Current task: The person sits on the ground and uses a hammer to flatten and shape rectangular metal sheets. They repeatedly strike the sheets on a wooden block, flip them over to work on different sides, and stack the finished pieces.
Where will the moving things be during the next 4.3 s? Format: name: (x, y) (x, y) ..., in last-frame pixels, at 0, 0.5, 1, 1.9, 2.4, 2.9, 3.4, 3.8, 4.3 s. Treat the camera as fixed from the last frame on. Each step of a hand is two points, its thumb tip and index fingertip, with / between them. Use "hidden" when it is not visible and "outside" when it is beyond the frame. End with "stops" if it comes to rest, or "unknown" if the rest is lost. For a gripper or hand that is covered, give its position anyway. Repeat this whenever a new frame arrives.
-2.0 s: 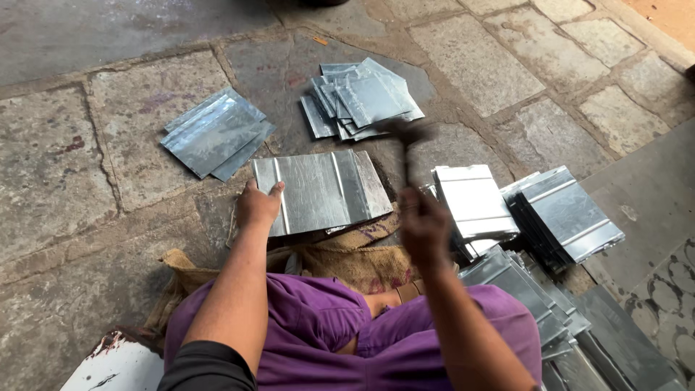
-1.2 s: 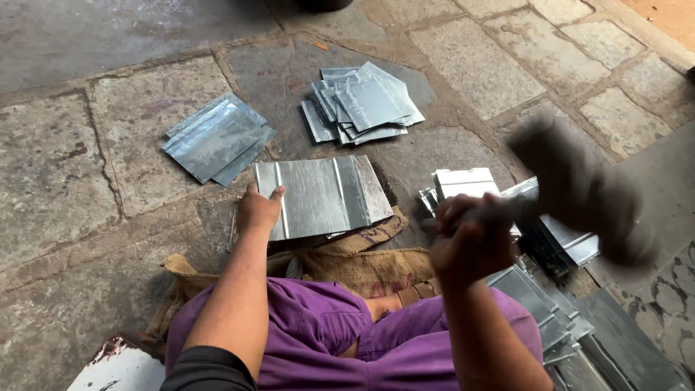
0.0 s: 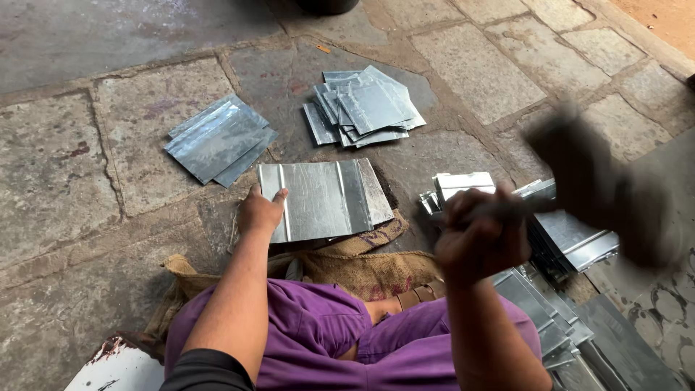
ball-peen hammer: (554, 201) (473, 139) (411, 148) (477, 214) (568, 172) (441, 128) (383, 160) (387, 184) (516, 200)
right hand: (461, 213)/(455, 194) (449, 196)/(444, 186) (408, 198)/(410, 192) (425, 217)/(424, 204) (475, 210)/(472, 190) (433, 186)/(432, 176) (392, 202)/(392, 202) (392, 211)/(390, 207) (453, 211)/(446, 196)

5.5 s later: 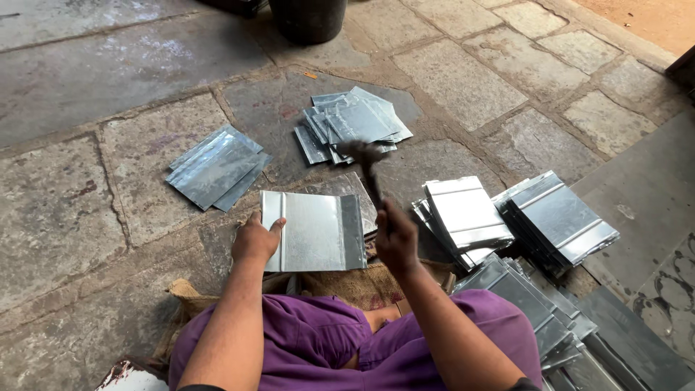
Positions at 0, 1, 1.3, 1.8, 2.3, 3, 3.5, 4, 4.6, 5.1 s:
ball-peen hammer: (370, 177) (440, 175) (431, 176) (547, 241) (440, 206) (472, 232) (504, 220) (462, 164) (451, 169) (403, 175)
ridged rectangular metal sheet: (313, 231) (311, 202) (298, 208) (298, 211) (299, 207) (301, 208) (303, 209) stops
left hand: (284, 218)/(255, 211) (256, 225)/(250, 194) (259, 220)/(254, 231) (280, 216)/(246, 227) (280, 215)/(253, 226) (282, 214)/(253, 223) (282, 214)/(254, 224) stops
right hand: (379, 209)/(376, 204) (432, 194)/(423, 194) (421, 202)/(416, 198) (435, 236)/(442, 221) (414, 231)/(416, 215) (417, 234)/(417, 231) (434, 230)/(431, 216) (442, 208)/(433, 206) (430, 214)/(423, 207) (403, 216)/(406, 213)

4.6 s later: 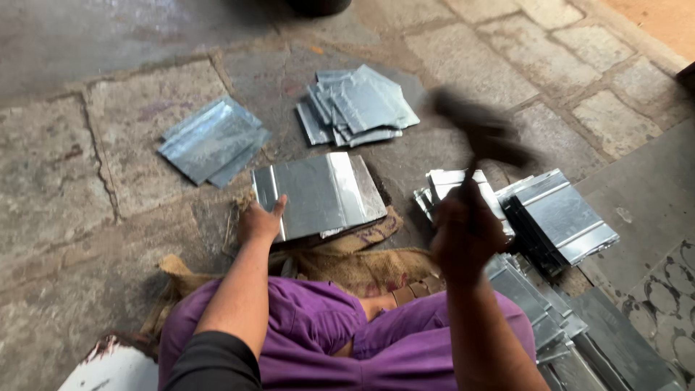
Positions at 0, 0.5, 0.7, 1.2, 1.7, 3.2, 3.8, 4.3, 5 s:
ball-peen hammer: (475, 163) (419, 165) (526, 225) (481, 159) (413, 154) (365, 218) (380, 205) (410, 191) (473, 146)
left hand: (287, 200)/(259, 211) (285, 198)/(255, 208) (287, 199)/(259, 209) (286, 199)/(261, 213) (286, 198)/(262, 214) (280, 196)/(259, 214) (281, 195)/(259, 206) (293, 200)/(250, 195) (294, 203)/(248, 193)
right hand: (447, 209)/(440, 201) (416, 208)/(418, 205) (450, 231)/(447, 213) (438, 205)/(438, 198) (410, 196)/(410, 186) (386, 229)/(385, 223) (386, 240)/(388, 230) (408, 231)/(415, 237) (441, 201)/(436, 199)

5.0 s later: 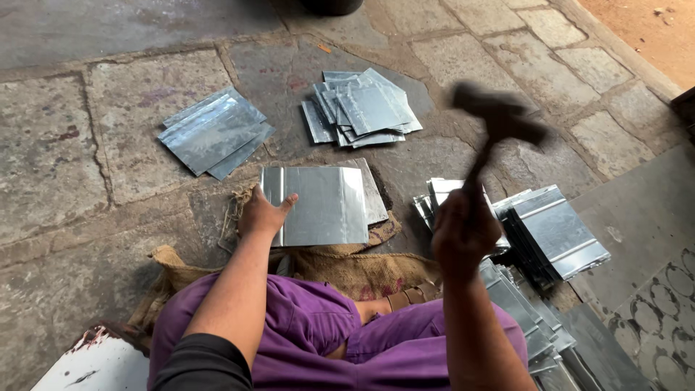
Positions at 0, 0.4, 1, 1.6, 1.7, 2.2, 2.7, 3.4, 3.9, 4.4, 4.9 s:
ball-peen hammer: (483, 152) (382, 183) (381, 169) (416, 153) (475, 154) (405, 151) (380, 163) (378, 182) (381, 187) (367, 207) (505, 187)
left hand: (298, 199)/(252, 187) (295, 198)/(252, 187) (291, 198)/(249, 188) (289, 202)/(248, 192) (290, 203)/(249, 194) (288, 205)/(248, 196) (288, 207)/(246, 197) (284, 209)/(244, 199) (281, 207)/(243, 200) (282, 206)/(250, 204) (283, 203)/(252, 200)
right hand: (447, 205)/(442, 202) (388, 216)/(392, 206) (387, 209)/(392, 194) (409, 201)/(406, 196) (433, 202)/(427, 200) (399, 205)/(404, 192) (384, 210)/(388, 199) (377, 202)/(379, 192) (384, 212)/(380, 210) (378, 221)/(378, 221) (450, 218)/(454, 196)

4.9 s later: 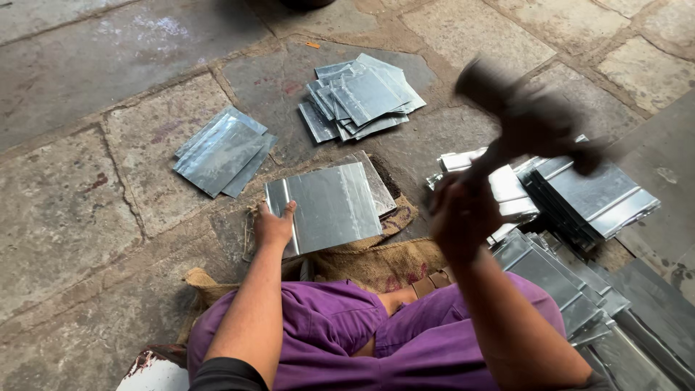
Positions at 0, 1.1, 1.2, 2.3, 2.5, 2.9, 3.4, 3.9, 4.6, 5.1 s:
ball-peen hammer: (502, 150) (418, 171) (423, 176) (390, 203) (383, 199) (612, 190) (483, 141) (431, 150) (536, 113) (407, 154)
ridged rectangular metal sheet: (323, 209) (318, 198) (317, 196) (323, 198) (318, 198) (305, 198) stops
left hand: (294, 203)/(266, 205) (293, 207)/(266, 203) (290, 203)/(266, 205) (289, 214)/(273, 209) (288, 197)/(272, 213) (279, 191)/(251, 189) (286, 192)/(247, 189) (285, 190)/(249, 188) (285, 193)/(250, 189) (283, 192)/(256, 189)
right hand: (448, 193)/(450, 169) (417, 202)/(413, 198) (417, 203)/(416, 199) (400, 222)/(403, 211) (395, 220)/(397, 209) (466, 200)/(468, 196) (452, 183)/(449, 177) (431, 185)/(430, 185) (467, 163)/(461, 169) (417, 183)/(415, 188)

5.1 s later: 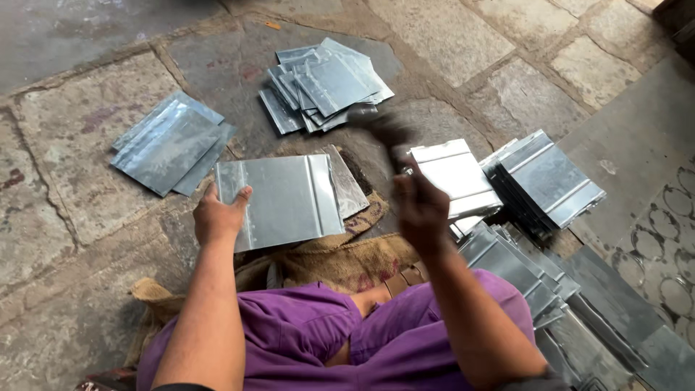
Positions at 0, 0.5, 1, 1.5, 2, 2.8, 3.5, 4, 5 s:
ball-peen hammer: (393, 154) (365, 178) (358, 184) (381, 173) (387, 155) (364, 185) (395, 192) (368, 200) (383, 186)
ridged rectangular metal sheet: (279, 201) (282, 204) (286, 203) (281, 208) (283, 209) (287, 209) (283, 207) (285, 204) (300, 203)
left hand: (253, 191)/(222, 187) (254, 190)/(221, 188) (260, 194)/(221, 189) (262, 201)/(214, 193) (263, 200)/(214, 192) (258, 195)/(220, 203) (253, 196)/(221, 206) (248, 195)/(233, 208) (242, 199)/(227, 196)
right hand: (403, 186)/(401, 191) (375, 195)/(372, 191) (371, 195)/(371, 190) (386, 189)/(381, 186) (384, 178)/(380, 166) (374, 202)/(377, 192) (395, 215)/(391, 203) (382, 218)/(381, 221) (386, 206)/(388, 200)

